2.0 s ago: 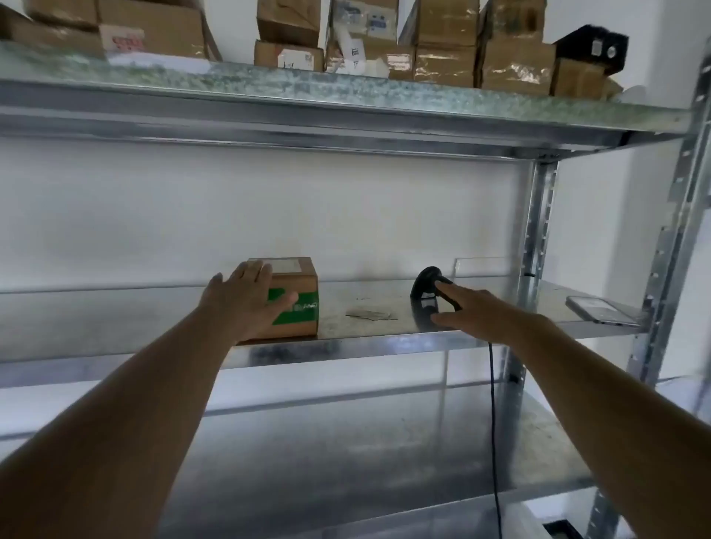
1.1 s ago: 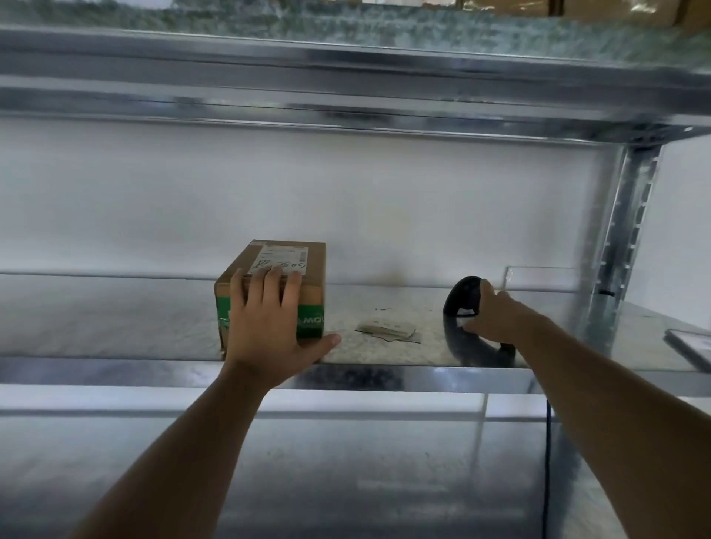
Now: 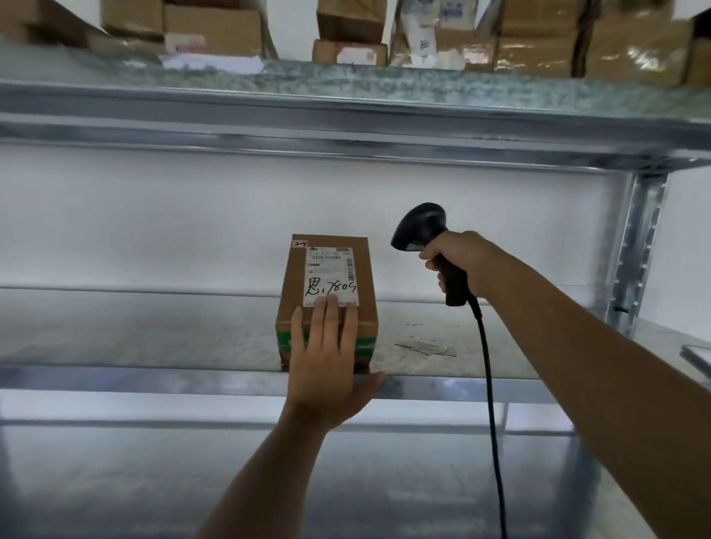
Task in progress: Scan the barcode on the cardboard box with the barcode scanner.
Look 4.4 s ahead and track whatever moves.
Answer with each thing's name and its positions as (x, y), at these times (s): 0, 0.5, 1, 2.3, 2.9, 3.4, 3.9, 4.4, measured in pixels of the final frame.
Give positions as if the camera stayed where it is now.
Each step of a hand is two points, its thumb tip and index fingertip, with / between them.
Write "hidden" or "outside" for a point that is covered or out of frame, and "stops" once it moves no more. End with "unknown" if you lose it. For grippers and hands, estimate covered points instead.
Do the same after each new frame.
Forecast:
black corded barcode scanner: (435, 244) (355, 206) (360, 234) (359, 231) (367, 229) (435, 253) (502, 302) (497, 319)
left hand: (386, 364)/(347, 314) (374, 412)/(353, 334) (375, 406)/(351, 333) (377, 404)/(351, 333) (377, 404)/(352, 333) (376, 376)/(350, 318) (378, 341)/(348, 292) (378, 330)/(347, 289)
right hand: (421, 260)/(425, 256) (347, 228)/(348, 229) (358, 259)/(359, 259) (359, 251)/(359, 249) (366, 251)/(362, 244) (426, 269)/(423, 266) (493, 318)/(496, 308) (491, 330)/(501, 322)

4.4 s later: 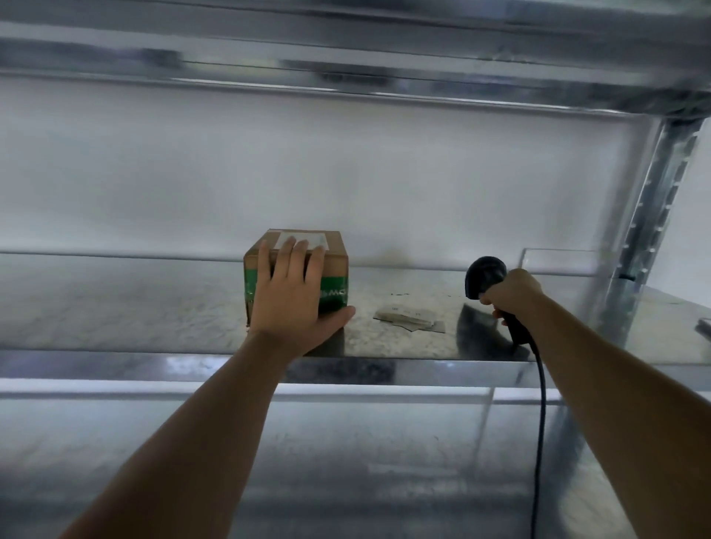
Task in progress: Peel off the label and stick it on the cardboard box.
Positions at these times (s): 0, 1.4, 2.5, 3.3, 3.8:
black corded barcode scanner: (495, 291) (523, 294) stops
white label sticker with Chinese characters: (408, 318) (409, 305) (401, 269) (362, 280) (353, 271)
left hand: (352, 305)/(316, 255) (354, 302)/(317, 256) (334, 287)/(318, 245) (321, 283)/(332, 274) (327, 257)/(328, 257)
right hand: (487, 302)/(498, 294) (412, 294)/(422, 306) (419, 258)/(412, 273) (379, 258)/(377, 274) (354, 261)/(354, 267)

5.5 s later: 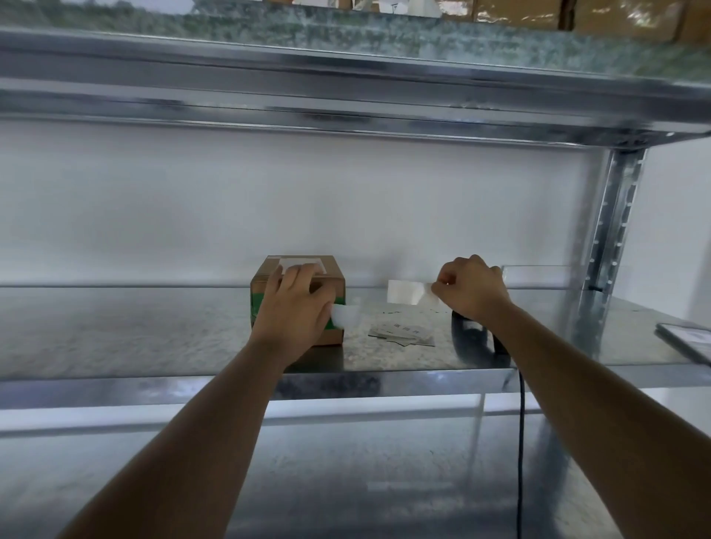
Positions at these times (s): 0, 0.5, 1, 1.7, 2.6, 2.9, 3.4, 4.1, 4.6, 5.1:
cardboard box with green tape: (298, 300) (298, 300) (298, 300) (298, 300) (298, 300) (298, 300) (297, 295) (294, 277) stops
white label sticker with Chinese characters: (408, 292) (415, 283) (409, 279) (364, 271) (326, 245) (323, 243) (345, 220) (316, 198) (291, 203) (289, 204)
label backing paper: (344, 317) (346, 335) (347, 354) stops
left hand: (319, 309)/(317, 307) (352, 354)/(332, 356) (330, 337)/(317, 336) (345, 294)/(336, 285) (327, 261)/(325, 269) (328, 256)/(324, 265) (347, 323)/(316, 280) (351, 358)/(320, 310) (346, 348)/(327, 318) (328, 334)/(324, 318)
right hand: (437, 279)/(437, 289) (445, 272)/(445, 280) (438, 281)/(446, 283) (383, 270)/(381, 271) (355, 253)/(352, 255) (340, 263)/(341, 256) (370, 225)/(371, 237) (336, 190)/(341, 204) (306, 191)/(314, 201) (309, 195)/(313, 206)

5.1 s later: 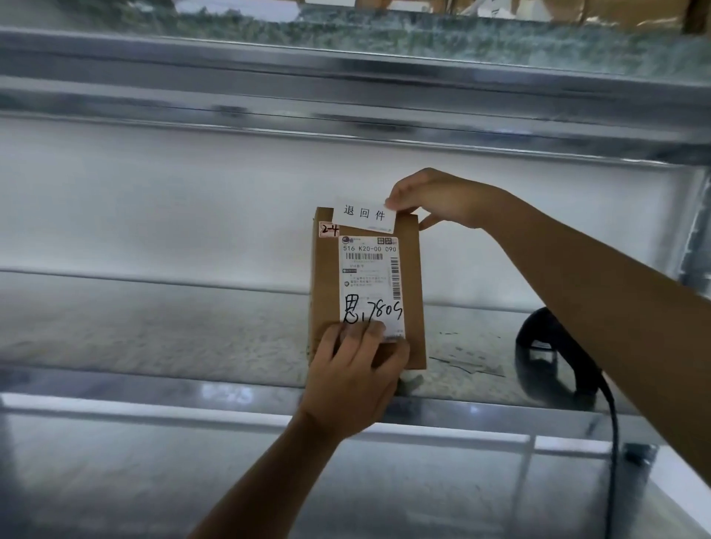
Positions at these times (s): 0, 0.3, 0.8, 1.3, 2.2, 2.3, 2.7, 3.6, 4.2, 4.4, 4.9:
left hand: (398, 355)/(395, 338) (392, 358)/(390, 338) (388, 365)/(390, 345) (385, 367)/(388, 346) (383, 367)/(387, 344) (382, 366)/(387, 344) (384, 366)/(385, 343) (329, 211)/(306, 178) (327, 212)/(325, 233) stops
right hand: (386, 207)/(389, 218) (380, 205)/(388, 217) (374, 208)/(383, 219) (372, 211)/(381, 220) (372, 210)/(384, 218) (371, 210)/(383, 217) (360, 218)/(388, 218) (359, 218)/(388, 216) (373, 220)/(395, 211) (381, 224)/(391, 223) (390, 383)/(424, 273)

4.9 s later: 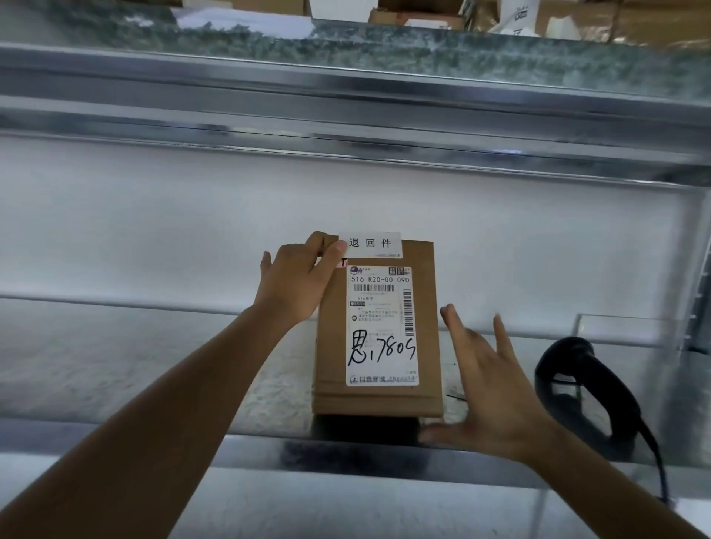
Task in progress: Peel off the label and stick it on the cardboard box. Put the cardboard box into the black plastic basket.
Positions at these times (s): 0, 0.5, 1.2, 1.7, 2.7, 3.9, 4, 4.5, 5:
cardboard box with green tape: (378, 328) (376, 326) (379, 329) (390, 328) (206, 406) hidden hidden outside outside
white label sticker with Chinese characters: (371, 244) (372, 244) (367, 246) (379, 245) (163, 247) hidden hidden outside outside
left hand: (332, 238)/(330, 259) (360, 297)/(349, 259) (393, 433)/(348, 296) (401, 432)/(357, 298) outside/(134, 352) unknown
right hand: (411, 435)/(444, 306) (387, 415)/(416, 319) (398, 423)/(423, 306) (389, 426)/(425, 307) outside/(283, 349) unknown

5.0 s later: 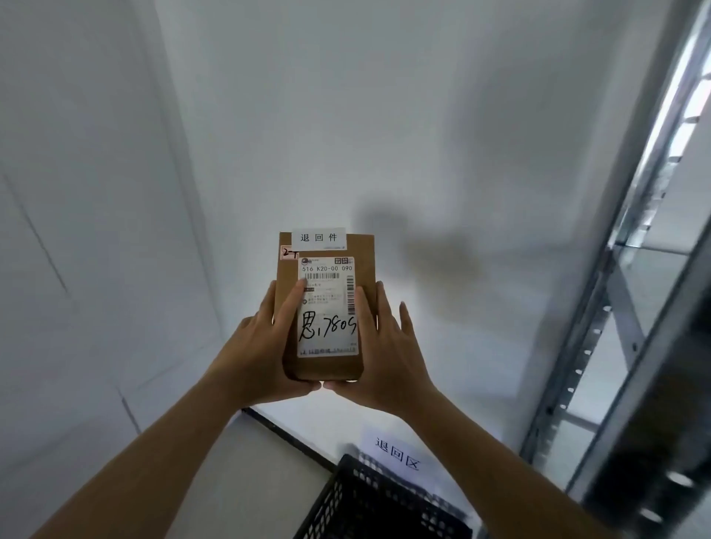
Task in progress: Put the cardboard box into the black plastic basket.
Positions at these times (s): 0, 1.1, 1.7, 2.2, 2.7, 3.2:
cardboard box with green tape: (327, 306) (374, 418) (368, 528) outside outside outside
white label sticker with Chinese characters: (319, 239) (379, 379) (373, 493) (374, 509) (378, 513) (383, 517)
left hand: (322, 385)/(305, 279) (357, 468)/(366, 398) outside/(362, 508) outside/(363, 522) outside/(369, 525) outside/(375, 528)
right hand: (318, 374)/(353, 292) (356, 462)/(395, 414) outside/(385, 522) outside/(386, 536) outside/(390, 538) outside

